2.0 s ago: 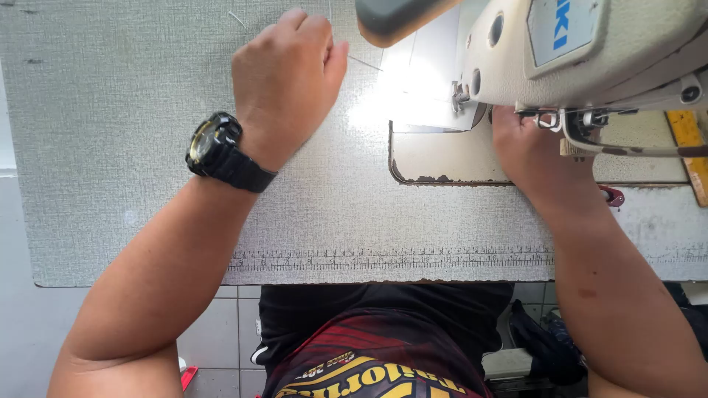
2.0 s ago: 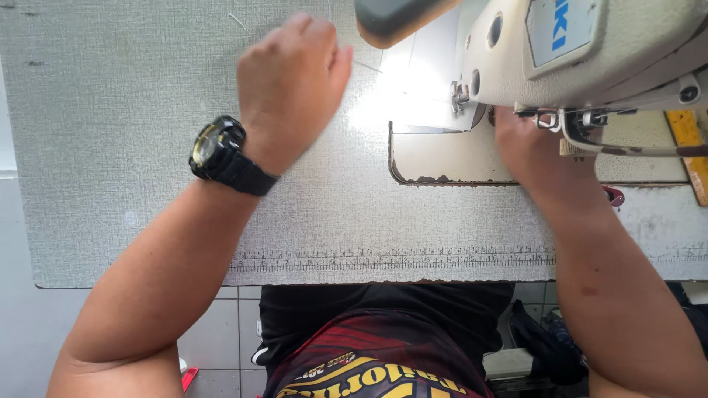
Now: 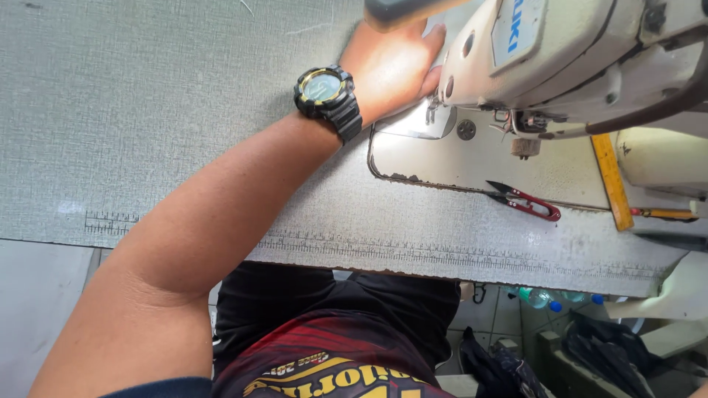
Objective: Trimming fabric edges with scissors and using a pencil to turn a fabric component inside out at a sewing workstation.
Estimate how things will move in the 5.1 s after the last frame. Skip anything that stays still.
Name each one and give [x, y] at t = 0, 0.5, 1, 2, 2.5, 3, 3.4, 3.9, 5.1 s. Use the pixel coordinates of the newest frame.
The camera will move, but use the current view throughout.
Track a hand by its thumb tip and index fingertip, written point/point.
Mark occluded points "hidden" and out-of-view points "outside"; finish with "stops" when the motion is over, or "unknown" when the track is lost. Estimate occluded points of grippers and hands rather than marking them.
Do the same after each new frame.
white fabric collar piece with interfacing: [426, 28] hidden hidden [430, 65] stops
short dark thread: hidden hidden hidden [417, 185] [406, 183] [409, 185] [422, 185] [414, 162] hidden
left hand: [443, 70]/[424, 45] [440, 62]/[425, 35] [439, 63]/[422, 39] [413, 235]/[424, 225] [410, 214]/[419, 219] [410, 219]/[418, 221] [428, 199]/[434, 205] [413, 217]/[416, 212] [455, 150]/[450, 173]

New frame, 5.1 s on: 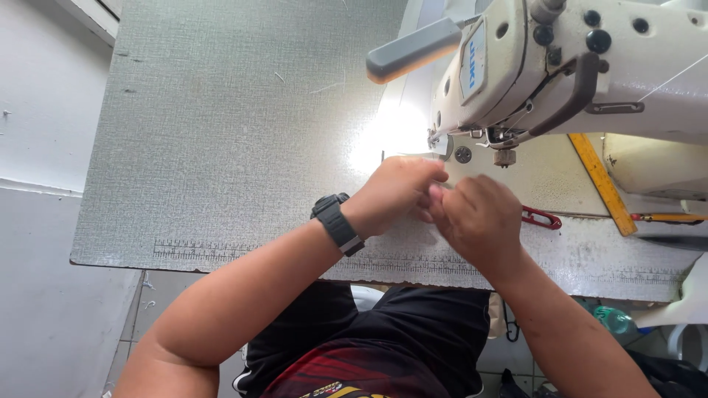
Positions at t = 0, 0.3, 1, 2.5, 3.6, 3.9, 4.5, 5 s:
white fabric collar piece with interfacing: [412, 88] [412, 88] [409, 91] [327, 165] [304, 168] [286, 151] [274, 148] [289, 134]
short dark thread: hidden hidden [431, 207] [481, 223] [379, 234] stops
left hand: [448, 167]/[447, 188] [421, 199]/[420, 198] [398, 64]/[393, 57] [440, 178]/[430, 186] [253, 182]/[217, 143] [225, 170]/[160, 129] [223, 163]/[154, 110] [231, 140]/[171, 92]
right hand: [431, 193]/[453, 208] [428, 184]/[424, 171] [420, 222]/[431, 225] [499, 226]/[506, 234] [426, 218]/[432, 209] [405, 216]/[426, 184] [403, 210]/[423, 181] [398, 207]/[417, 178]

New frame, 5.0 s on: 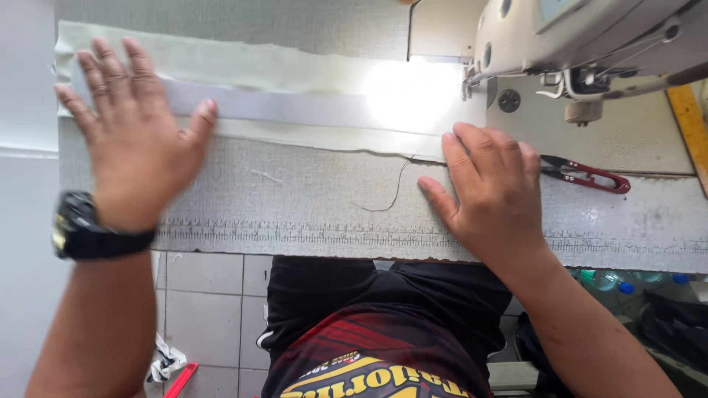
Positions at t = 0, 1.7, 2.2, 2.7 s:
white fabric collar piece with interfacing: [271, 102] [265, 96] [268, 76] [255, 81]
left hand: [211, 100]/[125, 39] [423, 184]/[438, 125] [429, 165]/[440, 103] [414, 126]/[424, 100]

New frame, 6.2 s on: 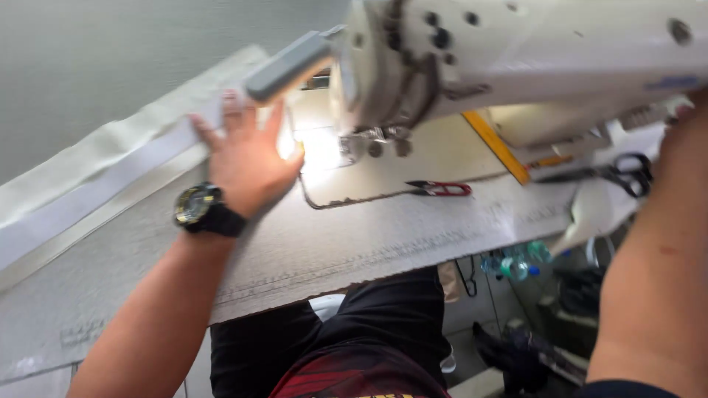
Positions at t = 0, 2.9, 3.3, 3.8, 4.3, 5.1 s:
white fabric collar piece with interfacing: [127, 171] [63, 281] [109, 332] [136, 343] [142, 341] [148, 342]
large black tailor scissors: [606, 174] [491, 280] [374, 342] [344, 359] [336, 345] [333, 339]
left hand: [305, 148]/[279, 97] [201, 282]/[152, 234] [253, 335]/[205, 294] [268, 353]/[223, 314] [269, 353]/[226, 315] [271, 359]/[230, 322]
right hand: outside [531, 327]/[500, 301] outside/[393, 349] outside/[352, 365] outside/[341, 354] outside/[338, 345]

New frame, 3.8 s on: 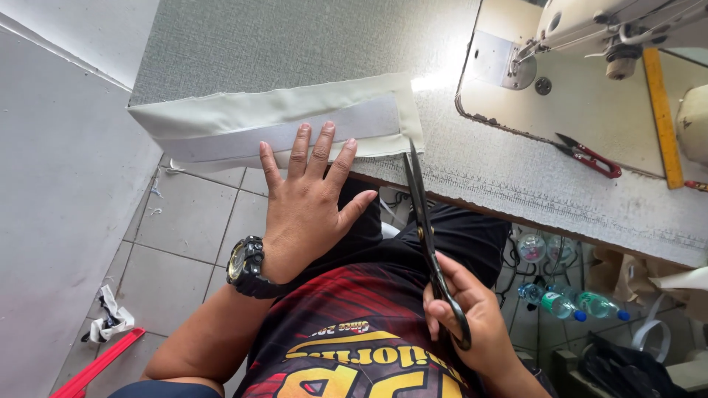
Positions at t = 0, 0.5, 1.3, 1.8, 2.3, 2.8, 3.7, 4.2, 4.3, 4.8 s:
white fabric collar piece with interfacing: [282, 125] [287, 126] [292, 129] [296, 133] [294, 135] [283, 113] [399, 44] [387, 93] [391, 92] [390, 103]
large black tailor scissors: [428, 243] [424, 229] [423, 223] [422, 213] [423, 204] [445, 198] [471, 247] [479, 266] [464, 269] [450, 265]
left hand: [374, 196]/[354, 142] [375, 197]/[356, 145] [377, 202]/[357, 152] [376, 208]/[359, 160] [376, 212]/[359, 164] [356, 177]/[331, 126] [399, 158]/[394, 127] [393, 187]/[391, 171] [405, 183]/[402, 167] [407, 193]/[399, 184]
right hand: [431, 304]/[431, 253] [418, 287]/[425, 238] [413, 278]/[426, 230] [410, 266]/[424, 221] [415, 259]/[426, 215] [436, 255]/[449, 210] [474, 312]/[483, 254] [480, 337]/[486, 277] [481, 345]/[476, 281] [453, 335]/[457, 276]

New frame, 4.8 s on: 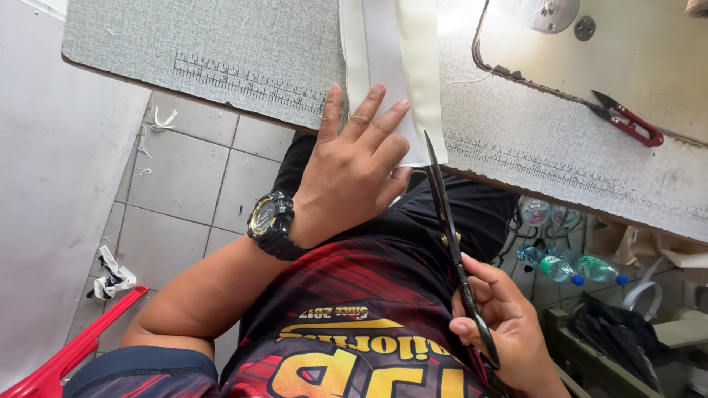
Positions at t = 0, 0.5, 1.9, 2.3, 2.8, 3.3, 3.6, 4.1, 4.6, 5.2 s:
white fabric collar piece with interfacing: [389, 50] [389, 52] [405, 66] [406, 77] [410, 95] [409, 104] [411, 109] [420, 128] [425, 139] [428, 148]
large black tailor scissors: [454, 245] [452, 248] [447, 235] [448, 243] [450, 222] [446, 228] [447, 228] [444, 212] [443, 165] [451, 208]
left hand: [407, 164]/[398, 154] [407, 167]/[397, 153] [414, 209]/[410, 209] [418, 227]/[411, 227] [399, 197]/[420, 174] [407, 210]/[426, 185] [408, 219]/[426, 198] [409, 222]/[433, 197] [411, 208]/[434, 177] [412, 226]/[438, 202]
right hand: [452, 323]/[461, 258] [450, 321]/[462, 259] [441, 310]/[455, 246] [438, 302]/[451, 241] [440, 294]/[447, 244] [438, 298]/[448, 252] [440, 299]/[450, 251] [449, 298]/[447, 247] [436, 291]/[450, 232] [438, 288]/[451, 230]

